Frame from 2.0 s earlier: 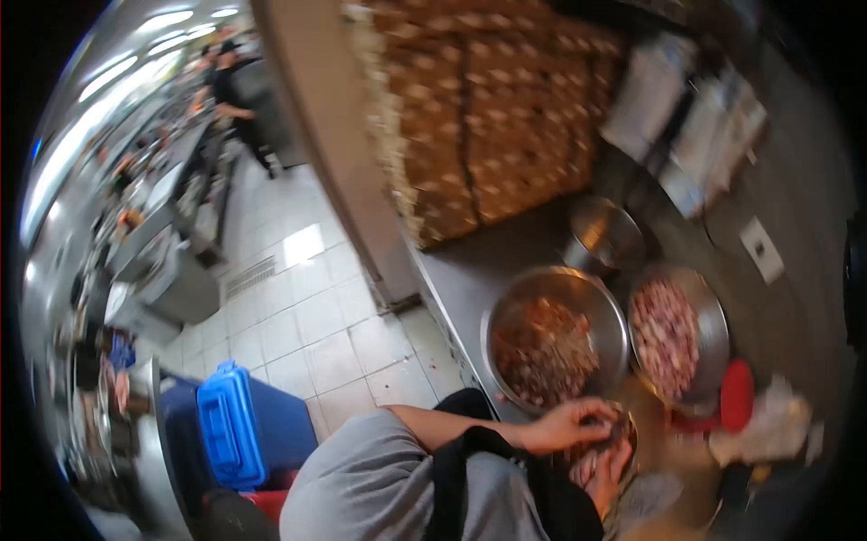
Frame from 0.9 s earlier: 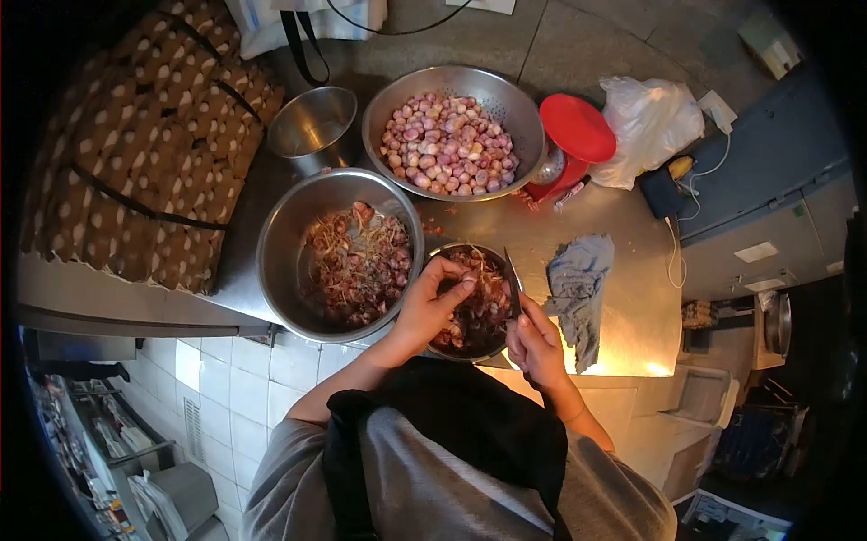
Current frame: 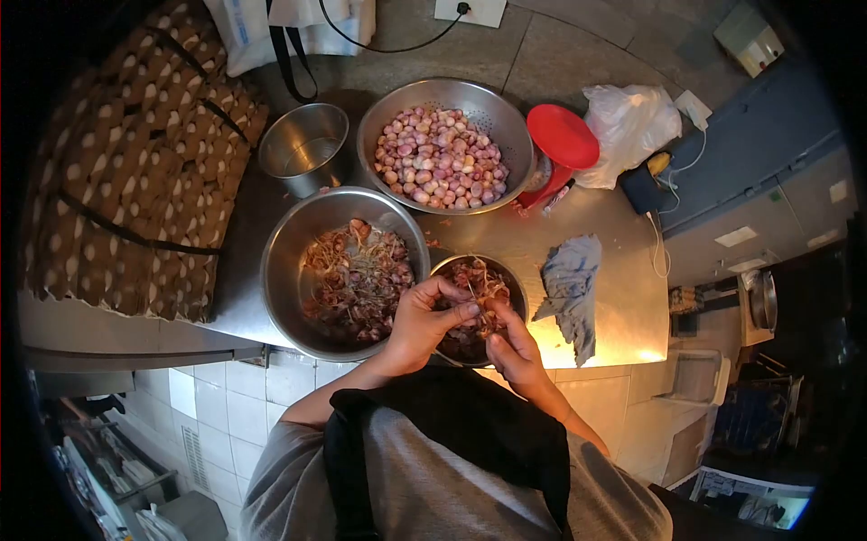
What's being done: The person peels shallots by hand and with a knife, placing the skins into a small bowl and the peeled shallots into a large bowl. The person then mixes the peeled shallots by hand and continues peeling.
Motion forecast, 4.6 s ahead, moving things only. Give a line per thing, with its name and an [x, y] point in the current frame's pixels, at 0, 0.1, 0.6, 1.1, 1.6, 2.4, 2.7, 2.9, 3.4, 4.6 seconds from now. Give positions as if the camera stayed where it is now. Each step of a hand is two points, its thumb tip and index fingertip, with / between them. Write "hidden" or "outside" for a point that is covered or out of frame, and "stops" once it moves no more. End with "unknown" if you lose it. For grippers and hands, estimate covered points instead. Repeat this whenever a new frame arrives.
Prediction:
small kitchen knife: [482, 308] [479, 309] [476, 311] [505, 313] [514, 310] [505, 308] [494, 317] [502, 314] [508, 302] [507, 304]
small shallot: [473, 303] [470, 305] [463, 294] [497, 310] [504, 318] [491, 307] [480, 314] [489, 308] stops
left hand: [473, 308]/[467, 300] [470, 309]/[465, 304] [459, 298]/[457, 290] [496, 316]/[492, 311] [505, 320]/[492, 299] [484, 313]/[481, 301] [487, 319]/[478, 306] [489, 319]/[470, 294] [489, 311]/[474, 290] [489, 309]/[491, 293]
right hand: [492, 338]/[491, 302] [489, 338]/[488, 304] [483, 339]/[483, 303] [510, 334]/[510, 305] [525, 334]/[516, 313] [516, 340]/[506, 303] [508, 343]/[506, 309] [510, 338]/[505, 309] [516, 334]/[509, 300] [524, 329]/[505, 303]

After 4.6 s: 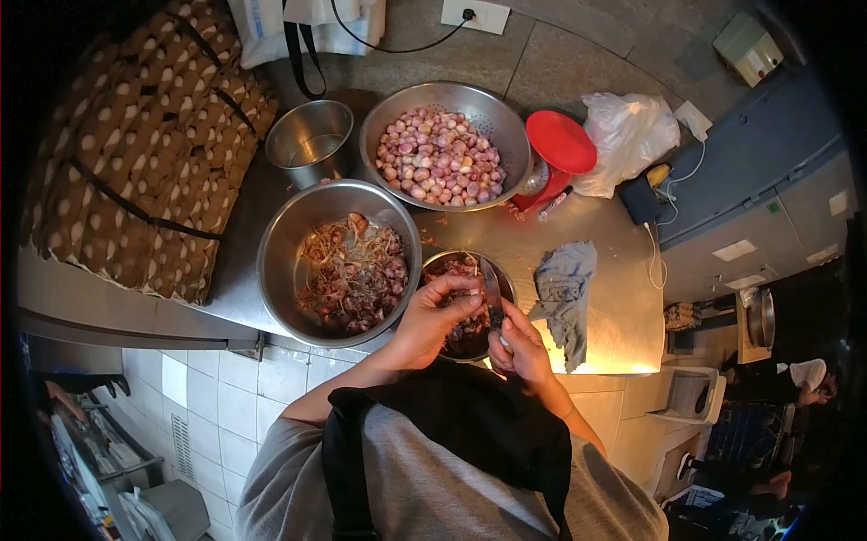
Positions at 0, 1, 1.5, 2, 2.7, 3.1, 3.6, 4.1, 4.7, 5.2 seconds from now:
small kitchen knife: [493, 296] [493, 294] [498, 291] [487, 292] [483, 294] [485, 290] [482, 301] [482, 304] [507, 279] [483, 288]
small shallot: hidden hidden hidden hidden hidden [374, 238] [463, 281] [468, 294] [470, 306] [479, 304]
left hand: [474, 298]/[477, 283] [470, 297]/[473, 277] [463, 213]/[462, 196] [366, 221]/[364, 217] [384, 252]/[394, 244] [380, 249]/[379, 227] [456, 287]/[458, 269] [473, 301]/[466, 288] [471, 317]/[473, 300] [483, 309]/[484, 289]
right hand: [509, 322]/[492, 295] [503, 321]/[494, 292] [502, 319]/[498, 291] [497, 321]/[489, 294] [493, 326]/[486, 300] [495, 326]/[488, 299] [490, 326]/[483, 295] [494, 337]/[492, 305] [511, 309]/[508, 294] [494, 319]/[496, 302]

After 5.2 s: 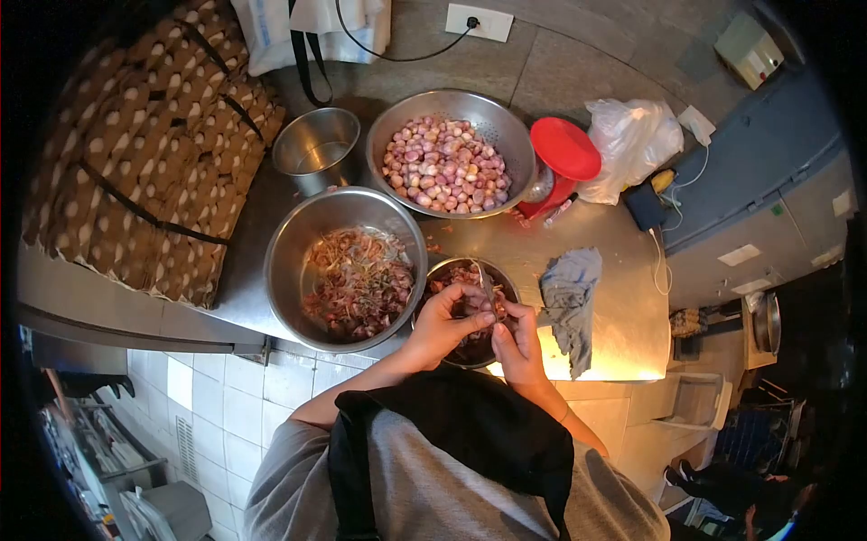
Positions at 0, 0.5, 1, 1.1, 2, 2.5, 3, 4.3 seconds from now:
small kitchen knife: [488, 295] [500, 295] [526, 289] [526, 302] [529, 308] [527, 307] [513, 294] [482, 305]
small shallot: [484, 310] [484, 305] [486, 294] [482, 293] [507, 317] [510, 320] [500, 307] [473, 308]
left hand: [488, 315]/[488, 296] [484, 308]/[491, 292] [477, 301]/[485, 283] [476, 298]/[484, 281] [508, 329]/[502, 314] [512, 332]/[502, 315] [492, 315]/[492, 293] [480, 314]/[471, 295]
right hand: [498, 325]/[500, 308] [515, 320]/[504, 306] [530, 316]/[525, 290] [525, 322]/[522, 292] [532, 339]/[528, 319] [531, 329]/[523, 322] [528, 316]/[519, 312] [500, 331]/[499, 297]

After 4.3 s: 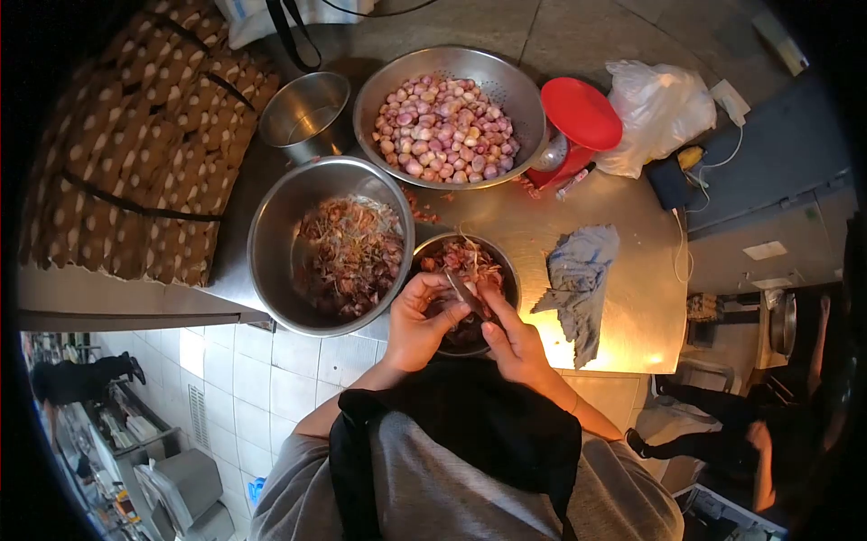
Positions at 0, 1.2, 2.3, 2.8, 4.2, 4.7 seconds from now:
small kitchen knife: [467, 296] [514, 249] [472, 297] [467, 298] [477, 271] [475, 270]
small shallot: [457, 299] [451, 264] [452, 294] [454, 299] hidden hidden
left hand: [465, 306]/[455, 284] [444, 268]/[455, 246] [448, 301]/[453, 283] [452, 308]/[446, 289] [378, 159]/[385, 148] [378, 257]/[393, 247]
right hand: [487, 327]/[488, 287] [515, 278]/[515, 254] [482, 329]/[478, 297] [476, 330]/[477, 299] [484, 302]/[481, 274] [484, 301]/[479, 280]

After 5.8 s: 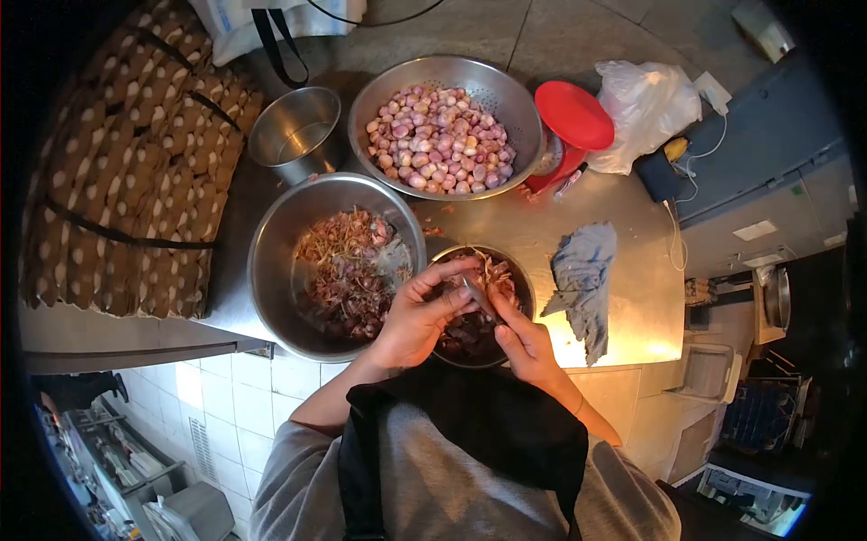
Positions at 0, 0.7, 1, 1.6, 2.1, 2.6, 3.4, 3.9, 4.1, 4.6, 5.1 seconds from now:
small kitchen knife: [481, 300] [491, 299] [484, 305] [492, 292] [498, 279] [535, 266] [491, 287] [493, 287] [498, 280] [510, 284] [500, 291]
small shallot: [467, 284] [479, 296] [472, 287] [487, 307] [487, 288] [486, 287] [485, 298] [485, 290] stops
left hand: [464, 292]/[468, 266] [479, 307]/[473, 287] [469, 294]/[463, 275] [489, 316]/[481, 296] [480, 295]/[484, 276] [474, 293]/[483, 277] [488, 309]/[478, 293] [483, 299]/[479, 274] [485, 299]/[475, 266] [473, 293]/[473, 281] [480, 299]/[470, 287]
right hand: [498, 329]/[496, 293] [502, 326]/[493, 294] [499, 336]/[494, 297] [503, 313]/[497, 295] [514, 303]/[500, 292] [546, 290]/[535, 271] [501, 312]/[495, 289] [501, 305]/[500, 288] [516, 303]/[506, 288] [518, 312]/[513, 275] [511, 318]/[501, 289]

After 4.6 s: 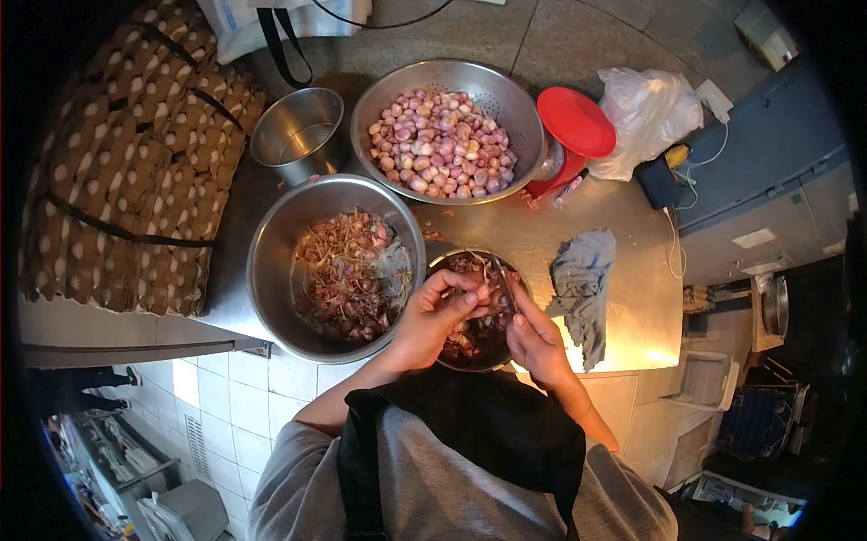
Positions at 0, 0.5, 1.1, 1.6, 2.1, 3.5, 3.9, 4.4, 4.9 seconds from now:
small kitchen knife: [509, 289] [499, 296] [495, 295] [502, 289] [523, 280] [524, 279] [515, 286] [504, 285] [502, 283]
small shallot: [480, 291] [482, 295] [481, 290] [483, 286] [471, 281] [470, 272] hidden hidden hidden
left hand: [472, 297]/[472, 286] [479, 303]/[469, 292] [477, 299]/[470, 282] [471, 290]/[475, 281] [460, 282]/[466, 269] [460, 274]/[469, 259] [426, 170]/[428, 148] [369, 286]/[368, 280] [364, 260]/[362, 245]
right hand: [517, 317]/[512, 281] [509, 323]/[500, 294] [504, 326]/[499, 291] [515, 318]/[502, 291] [530, 306]/[521, 280] [532, 307]/[525, 278] [518, 312]/[509, 288] stops

